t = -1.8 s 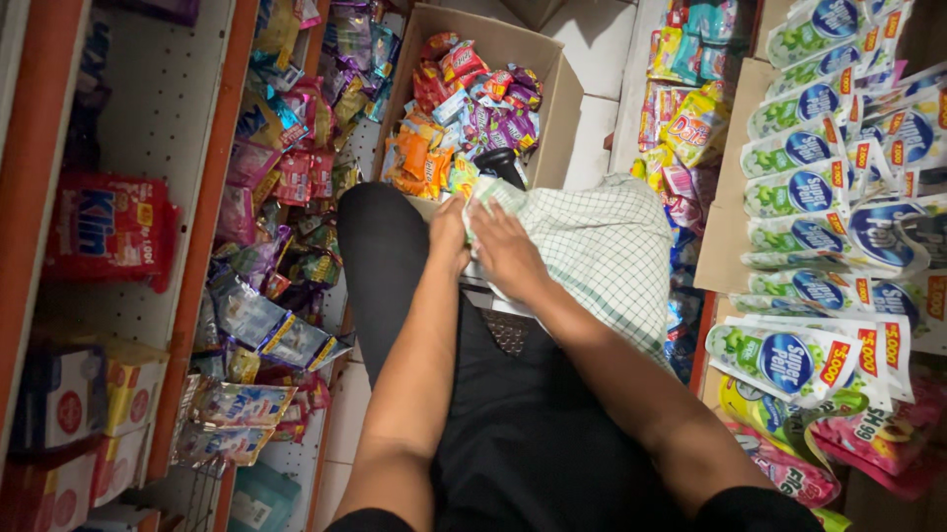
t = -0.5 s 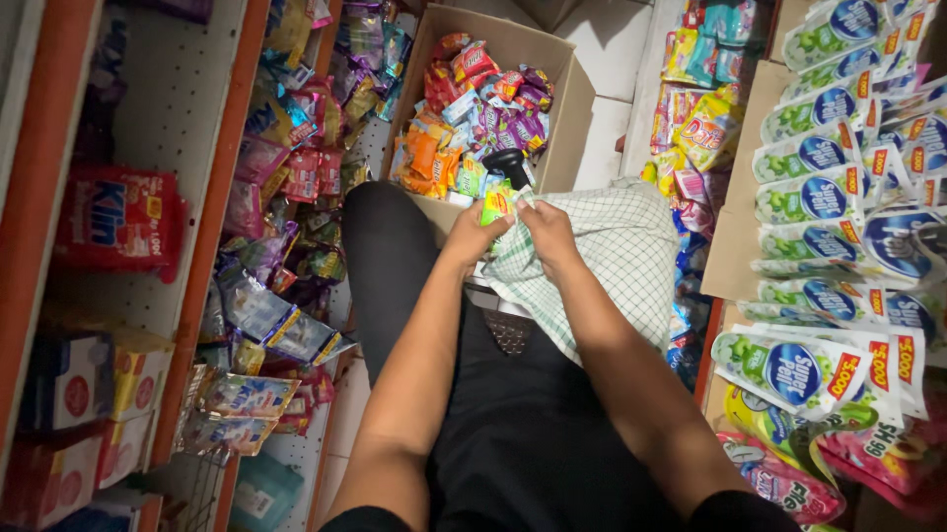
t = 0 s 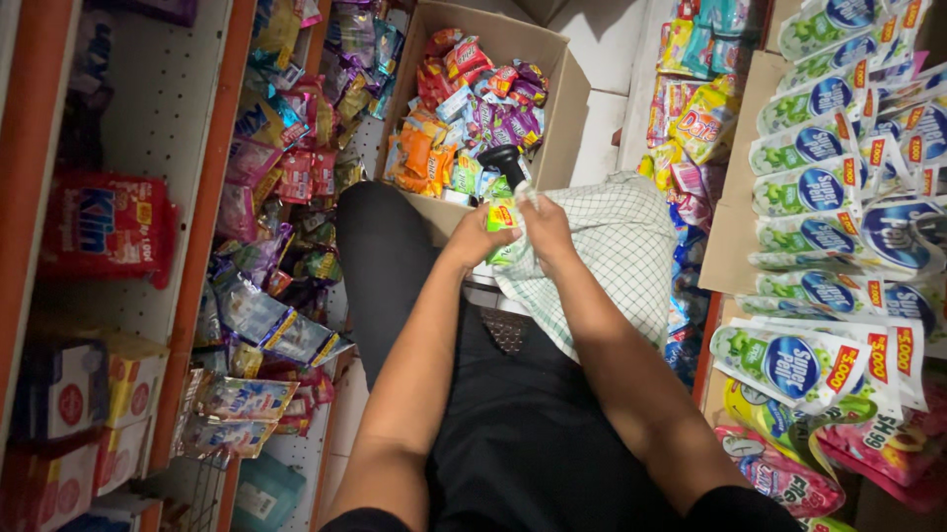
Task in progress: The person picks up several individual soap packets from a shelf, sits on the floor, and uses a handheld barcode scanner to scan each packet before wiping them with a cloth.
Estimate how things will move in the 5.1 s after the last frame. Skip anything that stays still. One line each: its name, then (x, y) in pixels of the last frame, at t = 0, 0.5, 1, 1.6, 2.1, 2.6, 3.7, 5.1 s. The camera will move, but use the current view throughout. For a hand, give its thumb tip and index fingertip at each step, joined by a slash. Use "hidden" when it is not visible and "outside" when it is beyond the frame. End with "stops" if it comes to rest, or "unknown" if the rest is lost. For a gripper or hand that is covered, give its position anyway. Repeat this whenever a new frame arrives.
green Jelita soap packet: (502, 229) (500, 225) (475, 208) (464, 202) (489, 219) (473, 208) (482, 193) (474, 209)
white checkered cloth: (598, 260) (598, 261) (594, 263) (599, 260) (598, 262) (598, 263) (601, 260) (608, 240)
left hand: (518, 234)/(514, 211) (517, 232)/(515, 210) (491, 207)/(488, 195) (462, 188)/(455, 178) (490, 202)/(498, 198) (451, 185)/(462, 180) (460, 187)/(480, 188) (471, 197)/(469, 190)
right hand: (521, 196)/(513, 202) (522, 196)/(510, 204) (503, 211)/(491, 226) (510, 210)/(508, 203) (505, 216)/(508, 200) (490, 237)/(490, 231) (486, 230)/(508, 200) (506, 200)/(525, 188)

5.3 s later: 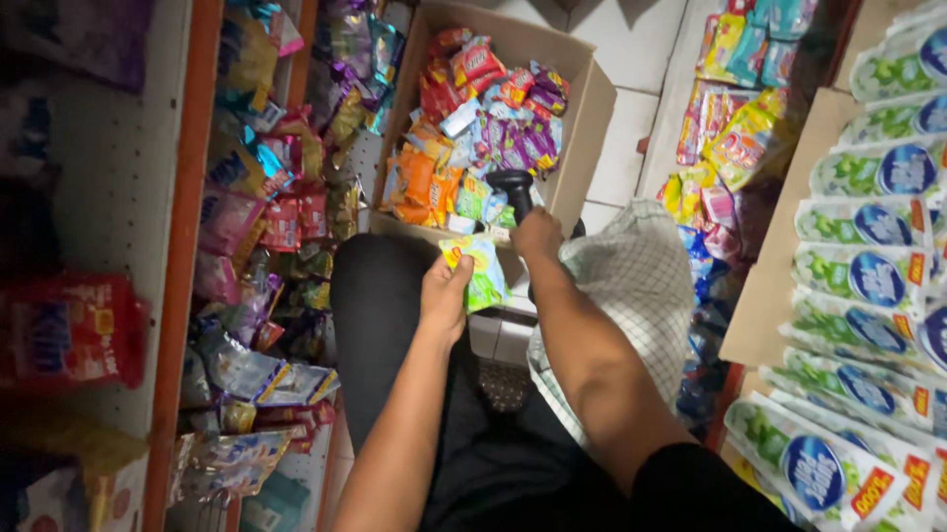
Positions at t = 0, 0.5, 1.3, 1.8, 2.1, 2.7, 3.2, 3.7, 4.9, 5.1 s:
green Jelita soap packet: (476, 272) (451, 282) hidden hidden (447, 250) (469, 251) (480, 257) (406, 294) hidden hidden
black handheld barcode scanner: (515, 192) (514, 145) (497, 290) (496, 289) (513, 253) (532, 198) (517, 192) stops
left hand: (468, 256)/(475, 249) (413, 248)/(478, 248) (449, 235)/(471, 228) (447, 233)/(475, 226) (418, 228)/(449, 222) (456, 242)/(458, 223) (480, 258)/(464, 229) (380, 303)/(377, 287) unknown
right hand: (514, 231)/(535, 216) (518, 176)/(526, 171) (510, 326)/(510, 298) (505, 329)/(502, 288) (514, 286)/(521, 278) (523, 204)/(525, 207) (506, 199)/(488, 203) (416, 274)/(401, 256) unknown

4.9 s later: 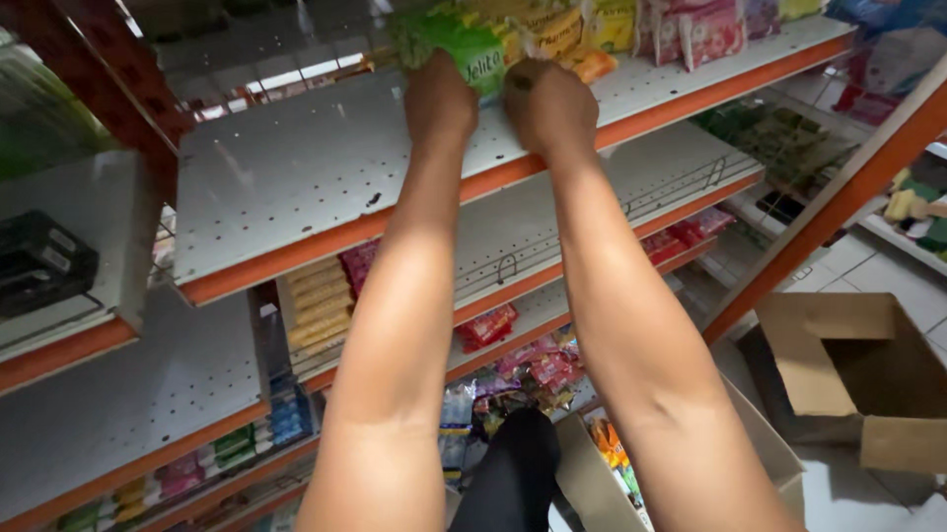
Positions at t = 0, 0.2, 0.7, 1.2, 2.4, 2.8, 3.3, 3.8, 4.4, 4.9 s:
green Jelita soap packet: hidden hidden hidden (668, 519) (668, 519) (655, 516) (661, 518) outside outside outside
left hand: (468, 88)/(449, 66) (466, 81)/(443, 62) (571, 186)/(562, 192) outside outside/(653, 529) (652, 519)/(652, 513) (649, 514)/(657, 505) outside stops
right hand: (510, 88)/(512, 75) (512, 98)/(512, 78) (620, 233)/(615, 232) outside outside outside outside outside outside outside

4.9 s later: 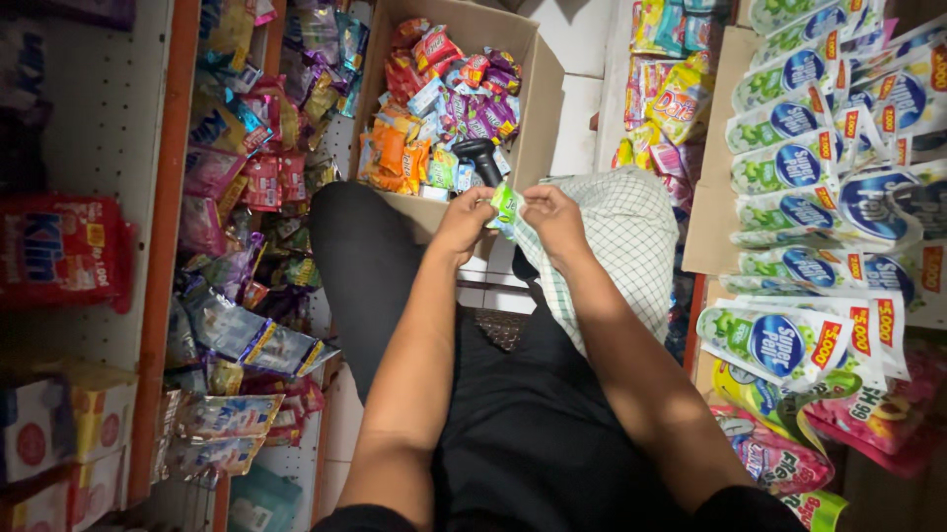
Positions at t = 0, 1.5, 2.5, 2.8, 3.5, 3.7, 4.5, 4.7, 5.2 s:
green Jelita soap packet: (505, 207) (509, 229) (514, 242) (496, 198) (493, 213) (493, 207) (489, 218) (499, 228) (508, 217)
left hand: (494, 210)/(500, 199) (517, 227)/(521, 217) (518, 246)/(519, 229) (480, 185)/(476, 177) (493, 189)/(491, 180) (494, 193)/(491, 177) (496, 195)/(495, 182) (508, 206)/(509, 189) (517, 229)/(521, 207)
right hand: (521, 209)/(524, 196) (524, 199)/(522, 195) (529, 193)/(531, 199) (534, 190)/(531, 195) (504, 215)/(509, 212) (504, 219)/(507, 214) (505, 214)/(505, 203) (519, 201)/(516, 199) (525, 199)/(523, 190)

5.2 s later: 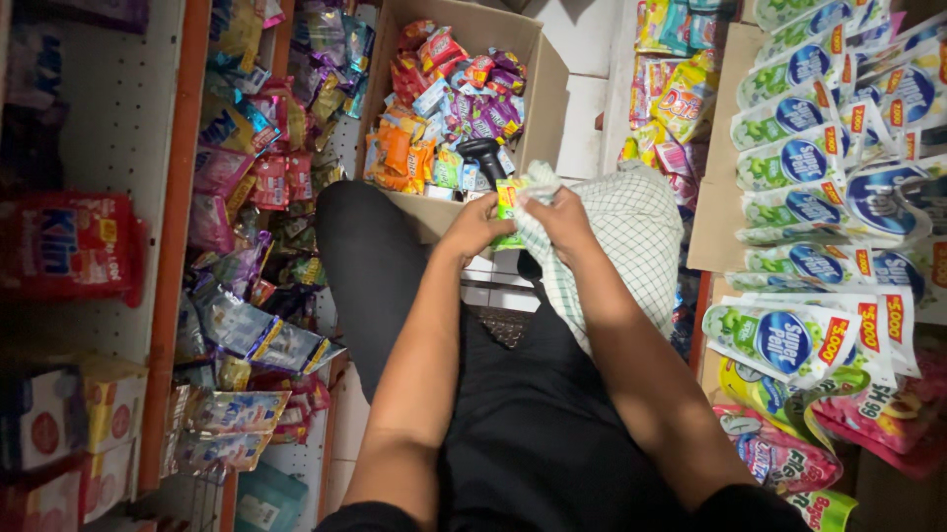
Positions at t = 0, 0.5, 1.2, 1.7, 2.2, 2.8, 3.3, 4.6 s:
green Jelita soap packet: (509, 214) (511, 225) (497, 214) (508, 193) (503, 206) (499, 207) (513, 220) (513, 217)
left hand: (519, 226)/(523, 204) (516, 237)/(521, 214) (508, 219)/(504, 205) (498, 196)/(496, 185) (503, 200)/(503, 190) (492, 186)/(492, 183) (513, 200)/(513, 199) (513, 201)/(511, 197)
right hand: (526, 196)/(523, 187) (522, 204)/(521, 200) (523, 201)/(523, 195) (556, 173)/(550, 178) (516, 202)/(515, 201) (533, 186)/(535, 185) (535, 183)/(530, 195) (534, 184)/(532, 193)

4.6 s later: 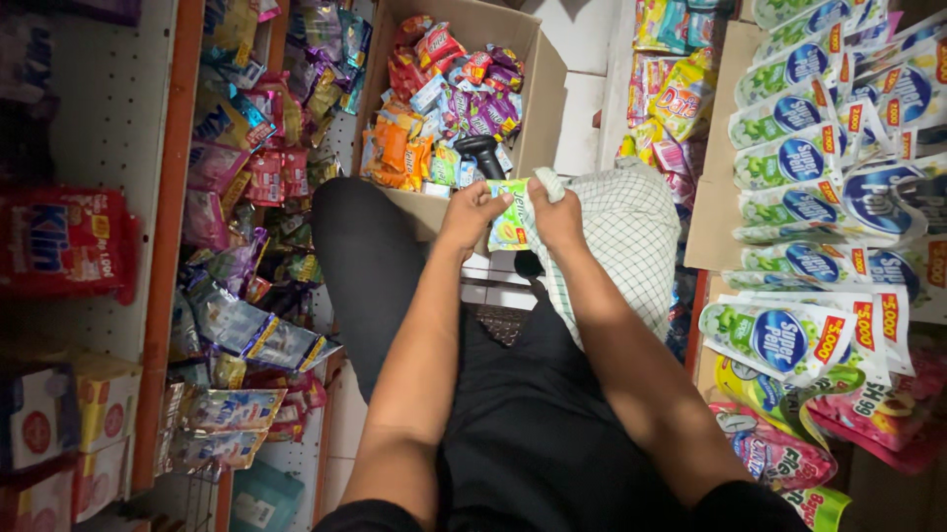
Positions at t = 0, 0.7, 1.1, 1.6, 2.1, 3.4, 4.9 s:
green Jelita soap packet: (511, 216) (509, 209) (502, 207) (506, 198) (497, 184) (473, 191) (470, 161)
left hand: (511, 199)/(509, 195) (503, 191)/(500, 191) (495, 189)/(491, 189) (481, 181)/(483, 180) (479, 187)/(484, 187) (468, 185)/(474, 181) (461, 172)/(468, 166)
right hand: (532, 183)/(530, 191) (531, 186)/(528, 191) (513, 201)/(513, 199) (568, 168)/(560, 176) (480, 211)/(493, 171) (467, 226)/(483, 180) (462, 234)/(475, 185)

